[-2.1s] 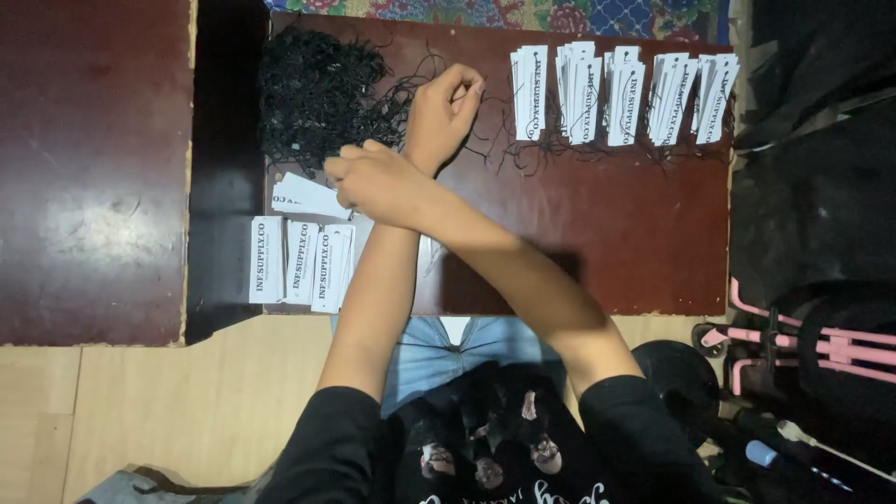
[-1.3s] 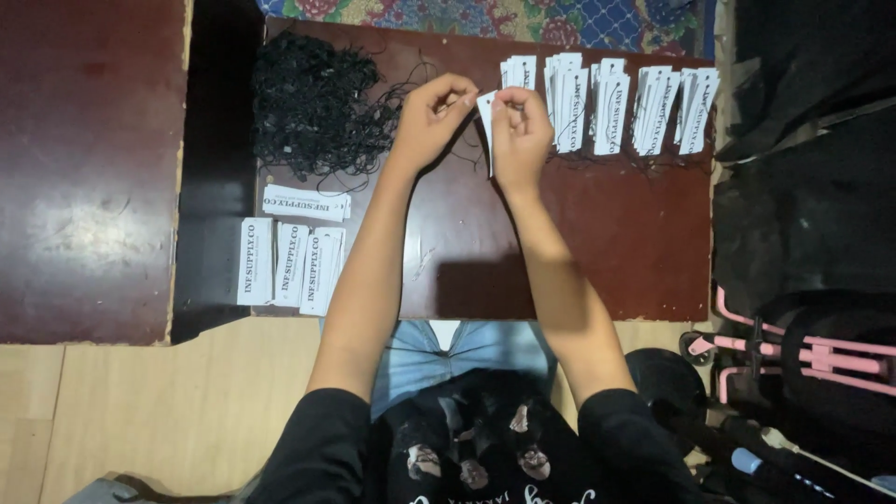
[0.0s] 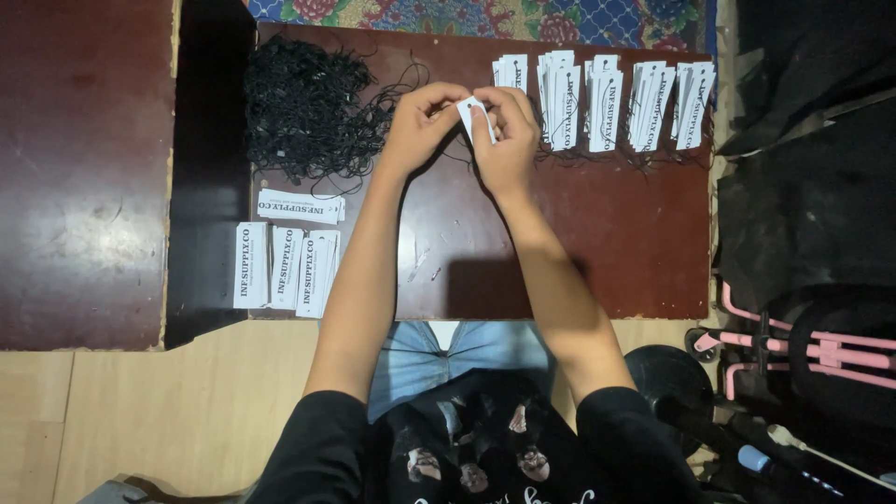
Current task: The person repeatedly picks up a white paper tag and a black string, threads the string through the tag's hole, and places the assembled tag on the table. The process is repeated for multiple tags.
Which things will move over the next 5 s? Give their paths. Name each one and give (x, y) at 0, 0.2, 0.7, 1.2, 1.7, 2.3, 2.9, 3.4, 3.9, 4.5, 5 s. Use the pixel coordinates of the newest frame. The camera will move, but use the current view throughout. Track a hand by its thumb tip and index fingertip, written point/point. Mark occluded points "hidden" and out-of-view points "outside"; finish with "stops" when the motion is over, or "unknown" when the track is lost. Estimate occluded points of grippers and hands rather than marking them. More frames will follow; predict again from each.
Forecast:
white paper tag: (475, 123) (473, 124) (468, 131) (470, 140) (468, 131) (475, 141) (468, 138) (471, 142) stops
right hand: (477, 107)/(474, 98) (482, 105)/(477, 95) (475, 112)/(473, 87) (485, 104)/(477, 102) (485, 105)/(476, 104) (505, 98)/(499, 93) (472, 112)/(468, 102) (474, 111)/(474, 108) (477, 110)/(472, 103) (472, 110)/(465, 112) (472, 105)/(472, 111)

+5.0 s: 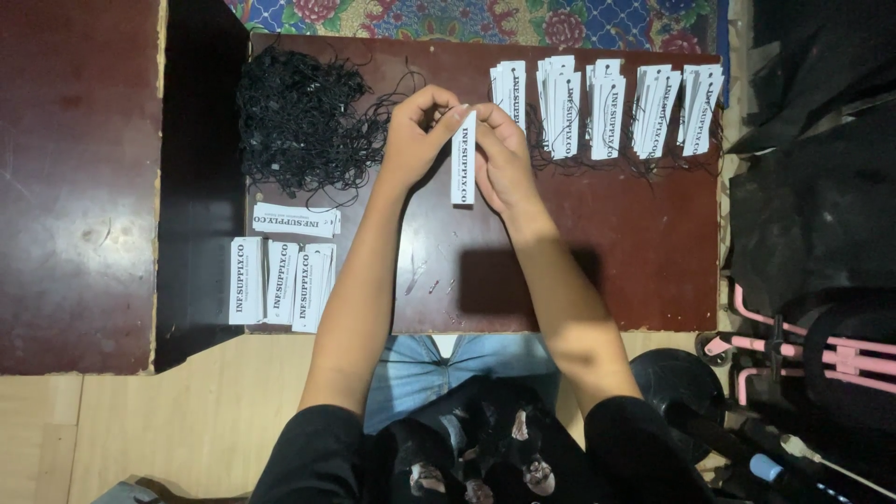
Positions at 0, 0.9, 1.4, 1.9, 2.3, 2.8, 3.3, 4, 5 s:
white paper tag: (463, 158) (458, 156) (458, 156) (474, 152) (474, 151) (492, 139) (509, 126) (488, 135) (465, 94)
black string: hidden hidden hidden hidden hidden (467, 127) (501, 127) (493, 122) (468, 93)
left hand: (466, 109)/(460, 117) (463, 106)/(453, 105) (469, 105)/(465, 112) (473, 112)/(481, 105) (468, 108)/(472, 112) (416, 80)/(422, 79) (484, 144)/(491, 143) (486, 133)/(482, 124) (457, 103)/(454, 106)
right hand: (466, 117)/(466, 123) (471, 127)/(492, 121) (474, 118)/(490, 119) (486, 111)/(500, 119) (485, 111)/(499, 117) (518, 101)/(531, 104) (524, 109)/(533, 123) (510, 110)/(525, 107) (467, 122)/(478, 102)

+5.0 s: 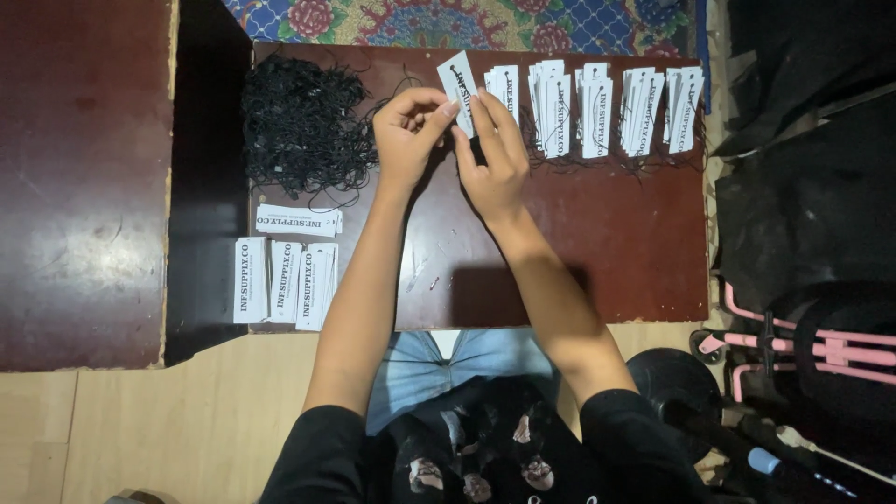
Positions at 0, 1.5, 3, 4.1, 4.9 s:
white paper tag: (461, 92) (672, 212) stops
black string: (463, 92) (674, 199) stops
black string: hidden hidden (408, 95) (458, 129) (455, 136)
left hand: (452, 103)/(450, 106) (330, 77)/(363, 88) (401, 78)/(419, 90) (427, 94)/(438, 101) (424, 93)/(435, 106)
right hand: (462, 122)/(472, 101) (424, 147)/(413, 130) (423, 115)/(416, 119) (333, 195)/(328, 208) (343, 208)/(343, 228)

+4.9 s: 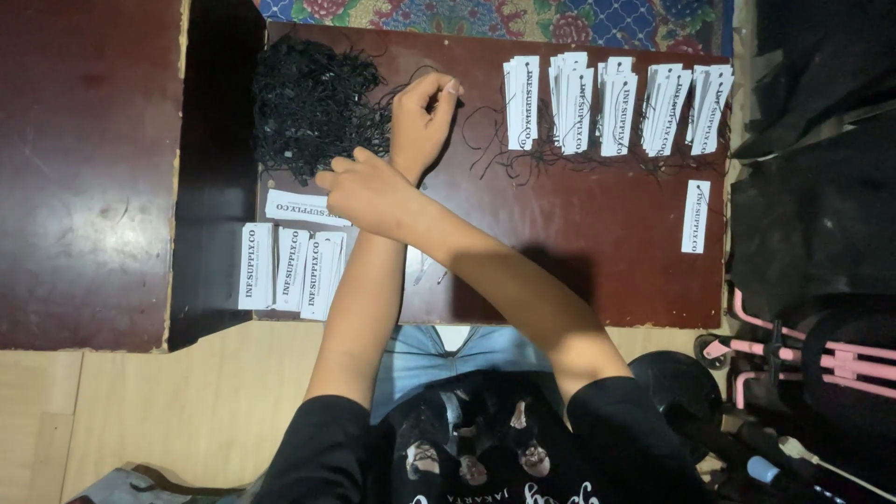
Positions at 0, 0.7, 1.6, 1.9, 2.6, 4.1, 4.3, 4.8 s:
white paper tag: (308, 209) (506, 116) (480, 109) (475, 109) (470, 102) (466, 130) (462, 139) (458, 138)
left hand: (451, 83)/(460, 97) (469, 85)/(471, 91) (458, 92)/(458, 108) (458, 90)/(460, 107) (462, 90)/(471, 103) (466, 98)/(463, 119) (462, 97)/(459, 121) (461, 85)/(460, 89)
right hand: (360, 198)/(359, 217) (532, 94)/(533, 65) (477, 94)/(498, 73) (471, 98)/(488, 76) (476, 96)/(480, 70) (478, 99)/(472, 103) (477, 102)/(472, 107) (481, 107)/(472, 109)

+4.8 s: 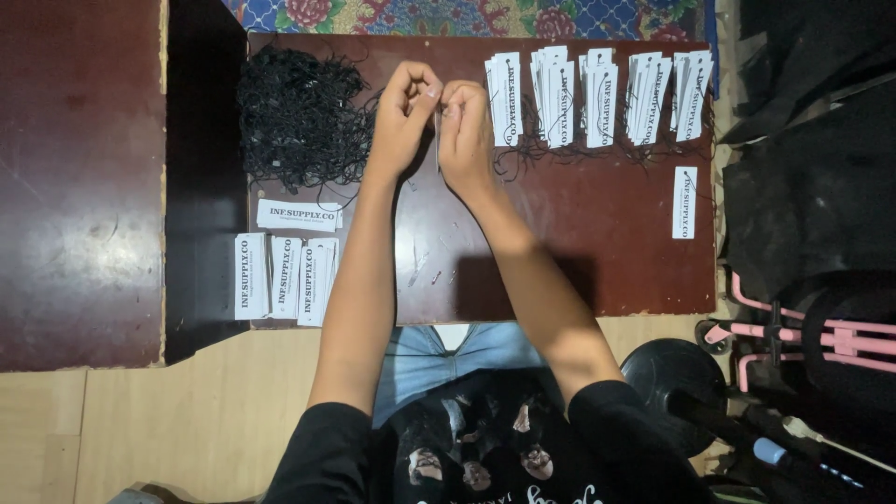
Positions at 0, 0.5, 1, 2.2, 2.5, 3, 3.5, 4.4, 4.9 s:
white paper tag: (438, 137) (423, 117) (397, 105) (397, 99) (400, 97) (506, 73) (690, 188) (696, 203) (691, 205)
black string: hidden (436, 96) (441, 89) (401, 94) (403, 94) (565, 141) (695, 178) (698, 191) (694, 193)
left hand: (437, 85)/(437, 88) (413, 71)/(422, 73) (381, 60)/(391, 57) (382, 63)/(392, 52) (388, 65)/(396, 54) (413, 72)/(421, 71) (434, 76)/(441, 82) stops
right hand: (459, 105)/(451, 108) (458, 106)/(448, 110) (475, 84)/(463, 95) (399, 141)/(413, 128) (406, 133)/(409, 124) (505, 113)/(507, 99) (687, 212)/(693, 207) (694, 223)/(699, 219) (690, 227)/(697, 221)

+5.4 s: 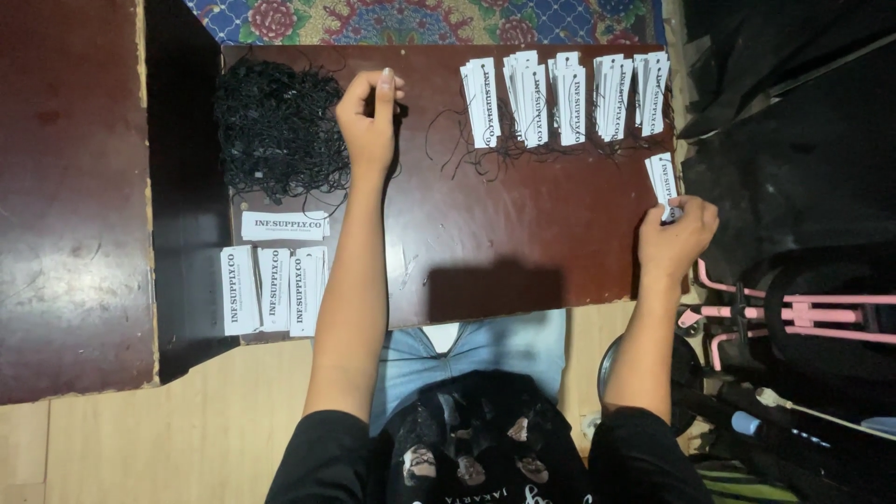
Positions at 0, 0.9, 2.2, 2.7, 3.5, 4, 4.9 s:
black string: hidden hidden (426, 134) (429, 130) (449, 111) (453, 114) (480, 111)
left hand: (385, 75)/(401, 90) (331, 68)/(357, 84) (353, 75)/(351, 116) (365, 75)/(357, 71) (436, 106)/(438, 123) (437, 106)/(426, 133) (426, 99)/(425, 127)
right hand: (666, 211)/(672, 205) (390, 155)/(383, 151) (443, 107)/(435, 99) (446, 105)/(435, 96) (463, 102)/(457, 105) (469, 101)/(465, 102) (490, 87)/(484, 88)

